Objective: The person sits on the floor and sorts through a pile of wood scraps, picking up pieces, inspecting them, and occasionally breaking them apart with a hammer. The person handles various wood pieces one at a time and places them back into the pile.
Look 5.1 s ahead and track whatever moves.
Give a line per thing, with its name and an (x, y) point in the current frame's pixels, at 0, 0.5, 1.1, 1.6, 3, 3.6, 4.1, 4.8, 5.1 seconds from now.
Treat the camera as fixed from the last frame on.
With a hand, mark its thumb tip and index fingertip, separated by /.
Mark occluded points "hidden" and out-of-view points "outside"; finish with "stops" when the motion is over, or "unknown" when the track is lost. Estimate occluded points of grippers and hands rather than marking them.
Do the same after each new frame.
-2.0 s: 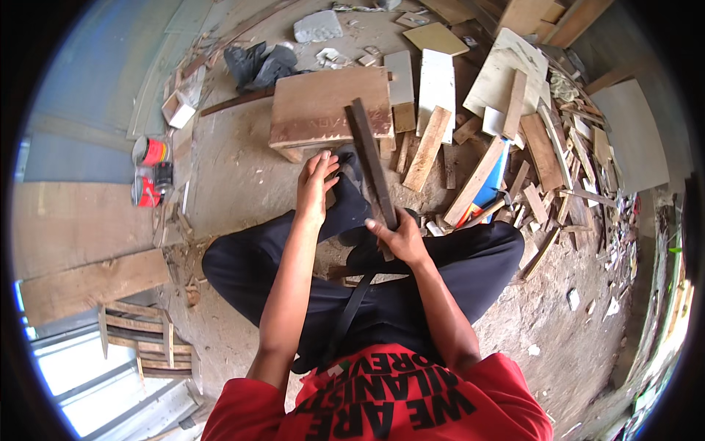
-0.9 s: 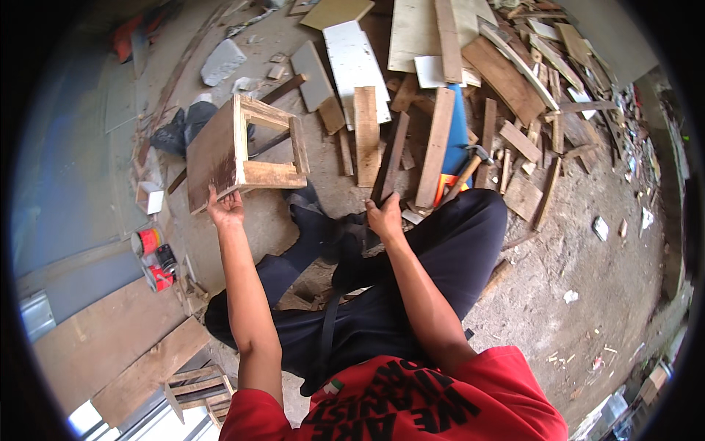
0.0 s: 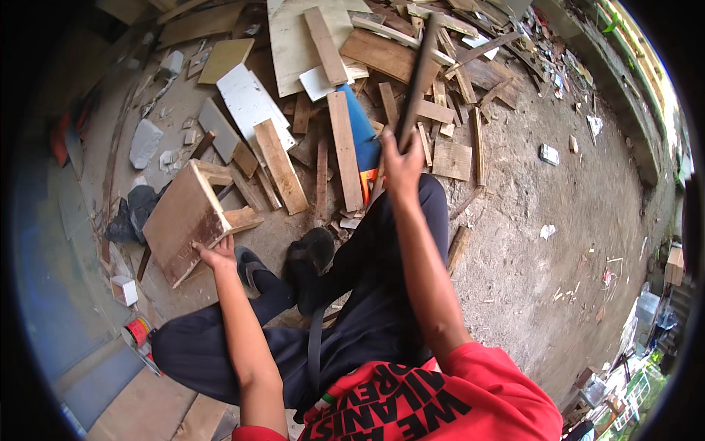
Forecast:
dark wooden stick: (416, 84) (401, 124) (493, 90) (264, 194) (221, 262) (221, 254) (221, 249) (233, 202) (240, 204)
brown wooden stick: (390, 108) (390, 108) (442, 110) (252, 191) (220, 270) (221, 267) (222, 266) (208, 224) (209, 220)
left hand: (190, 244)/(210, 230) (238, 242)/(250, 246) (307, 161)/(316, 157) (246, 196)/(267, 171) (194, 245)/(222, 229) (199, 238)/(222, 223) (199, 235)/(224, 222) (262, 237)/(246, 226) (268, 233)/(250, 223)
right hand: (385, 132)/(395, 134) (394, 173)/(410, 167) (459, 152)/(464, 141) (302, 265)/(320, 233) (282, 306)/(276, 259) (286, 282)/(285, 261) (297, 282)/(295, 259) (295, 277)/(296, 243) (303, 280)/(301, 239)

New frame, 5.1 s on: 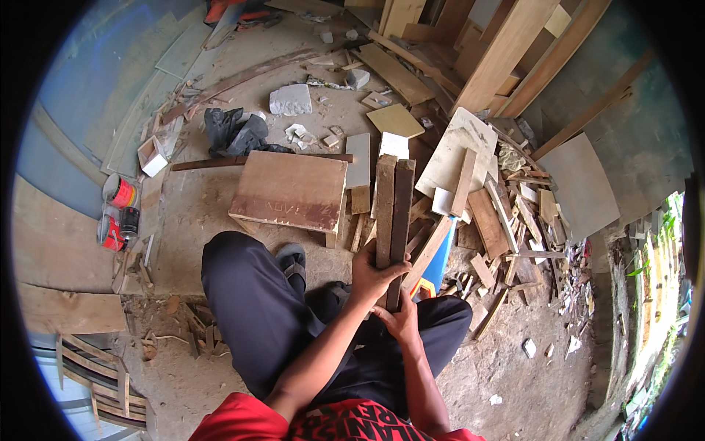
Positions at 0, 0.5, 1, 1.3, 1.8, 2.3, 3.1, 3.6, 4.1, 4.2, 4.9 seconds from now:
dark wooden stick: (400, 232) (374, 240) (403, 236) (397, 236) (394, 232) (410, 231) (414, 237) stops
brown wooden stick: (384, 220) (361, 239) (400, 235) (395, 246) (408, 239) stops
left hand: (409, 263)/(398, 247) (380, 237)/(381, 245) (346, 239)/(347, 244) (348, 250)/(350, 254) (337, 253)/(338, 259) (349, 234)/(347, 236) (300, 194)/(292, 185) (304, 199)/(297, 189) (297, 196)/(290, 187) (291, 196)/(284, 186) (297, 192)/(293, 186)
right hand: (370, 308)/(390, 284) (363, 307)/(376, 295) (370, 279)/(383, 279) (374, 272)/(393, 274) (369, 266)/(385, 269) (390, 255)/(392, 266) (381, 263)/(385, 260) (401, 253)/(406, 254) (455, 249)/(465, 245) (471, 241)/(484, 239) (501, 244)/(509, 241)

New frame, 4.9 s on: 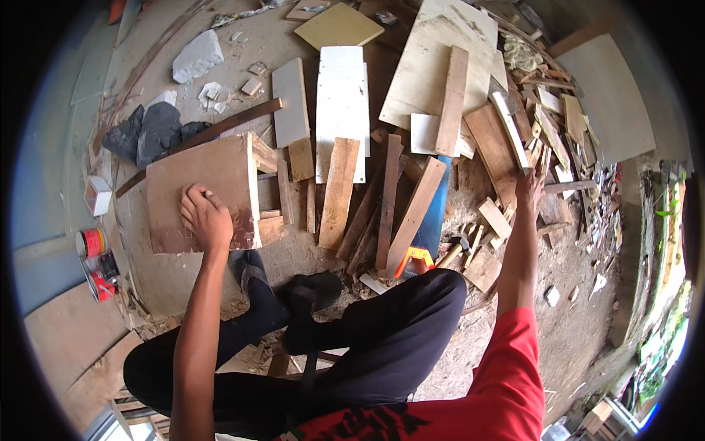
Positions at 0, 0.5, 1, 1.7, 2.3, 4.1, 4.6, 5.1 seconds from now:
dark wooden stick: (389, 201) (389, 201) (388, 201) (390, 200) (389, 194) (296, 312) (249, 280) (208, 249)
pale white-faced wooden stick: (510, 132) (410, 170) (394, 190) (391, 193) (396, 190) (311, 358) (246, 310) (203, 251)
left hand: (210, 194)/(202, 188) (214, 189)/(206, 184) (217, 186)/(206, 180) (221, 184)/(211, 179) (220, 184)/(211, 179) (331, 408)/(316, 374) (251, 319)/(261, 293) (139, 234)/(156, 233)
right hand: (519, 174)/(530, 169) (401, 227)/(409, 224) (387, 230)/(404, 227) (388, 232)/(399, 238) (381, 232)/(397, 224) (341, 358)/(351, 327) (319, 361)/(328, 323) (274, 366)/(287, 332)

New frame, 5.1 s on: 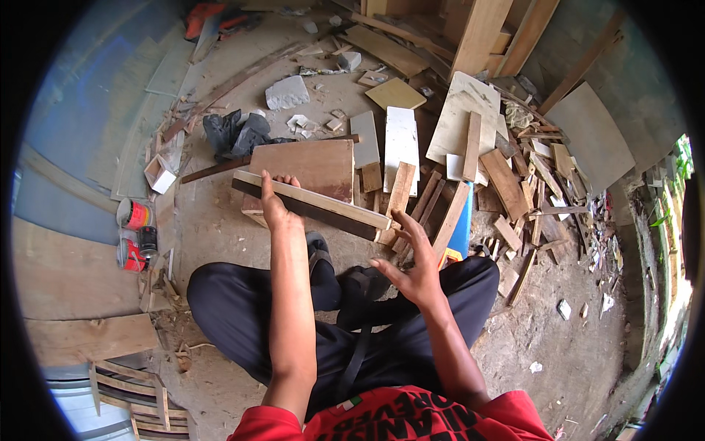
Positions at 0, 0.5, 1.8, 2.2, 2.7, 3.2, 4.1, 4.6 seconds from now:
dark wooden stick: (305, 208) (312, 213) (322, 205) (330, 220) (334, 219) (334, 221) (354, 222) (342, 233)
pale white-faced wooden stick: (312, 198) (318, 203) (330, 192) (338, 209) (341, 209) (339, 209) (362, 213) (350, 225)
left hand: (262, 170)/(275, 177) (273, 177)/(284, 189) (308, 155)/(316, 161) (302, 160)/(310, 169) (309, 163)/(316, 174) (310, 164)/(317, 174) (361, 178)/(358, 187) (333, 182)/(336, 190)
right hand: (374, 262)/(402, 211) (368, 243)/(387, 213) (389, 252)/(388, 239) (412, 232)/(378, 235) (402, 238)/(378, 237) (397, 245)/(378, 241) (436, 252)/(381, 246) (389, 253)/(373, 240)

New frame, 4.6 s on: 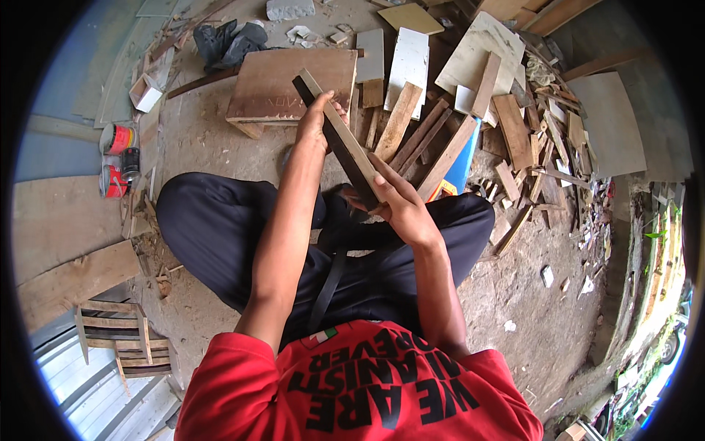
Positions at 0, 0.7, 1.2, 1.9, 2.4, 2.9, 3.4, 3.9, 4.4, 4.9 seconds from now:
dark wooden stick: (334, 143) (331, 135) (362, 107) (467, 121) (421, 118) (401, 112) (323, 42) (354, 56) (368, 56) (327, 36)
pale white-faced wooden stick: (344, 136) (340, 127) (374, 106) (476, 130) (429, 129) (416, 126) (349, 54) (377, 68) (379, 69) (346, 36)
hand saw with orange handle: (459, 163) (459, 163) (459, 163) (459, 163) (459, 163) (461, 152) (477, 155) (511, 165) (494, 163) (499, 141)
left hand: (331, 90)/(333, 99) (331, 87)/(331, 97) (377, 75)/(375, 84) (487, 129)/(486, 123) (436, 134)/(430, 130) (392, 138)/(392, 110) (323, 64)/(315, 35) (361, 72)/(360, 48) (358, 75)/(356, 50) outside/(355, 3)
right hand: (385, 170)/(368, 155) (372, 190)/(373, 159) (375, 199)/(396, 173) (503, 218)/(502, 219) (437, 211)/(439, 206) (421, 204)/(424, 197) (452, 206)/(456, 192) (518, 170)/(510, 175) (463, 171)/(472, 175) (390, 171)/(404, 169)

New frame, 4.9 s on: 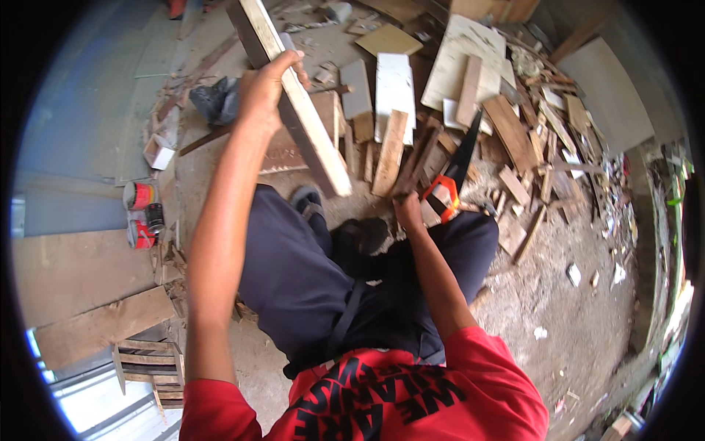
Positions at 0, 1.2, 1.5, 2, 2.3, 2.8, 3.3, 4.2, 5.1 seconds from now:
dark wooden stick: (281, 99) (321, 82) (319, 83) (313, 99) (288, 108) (275, 100) (276, 103) (278, 108) (440, 123)
brown wooden stick: (415, 158) (384, 54) (353, 54) (348, 78) (307, 74) (296, 74) (246, 98) (291, 78) (462, 103)
pale white-faced wooden stick: (297, 94) (337, 73) (335, 75) (325, 90) (293, 89) (281, 87) (256, 96) (258, 76) (449, 106)
left hand: (302, 53)/(298, 59) (341, 20)/(358, 35) (331, 17)/(361, 31) (282, 19)/(320, 28) (261, 36)/(281, 33) (231, 36)/(263, 32) (187, 70)/(209, 48) (250, 39)/(279, 38) (456, 49)/(464, 65)
right hand: (393, 199)/(407, 194) (396, 173)/(413, 144) (380, 165)/(399, 133) (465, 148)/(387, 113) (392, 142)/(360, 103) (322, 169)/(357, 119) (309, 190)/(349, 134) (310, 218)/(361, 149) (432, 179)/(440, 177)

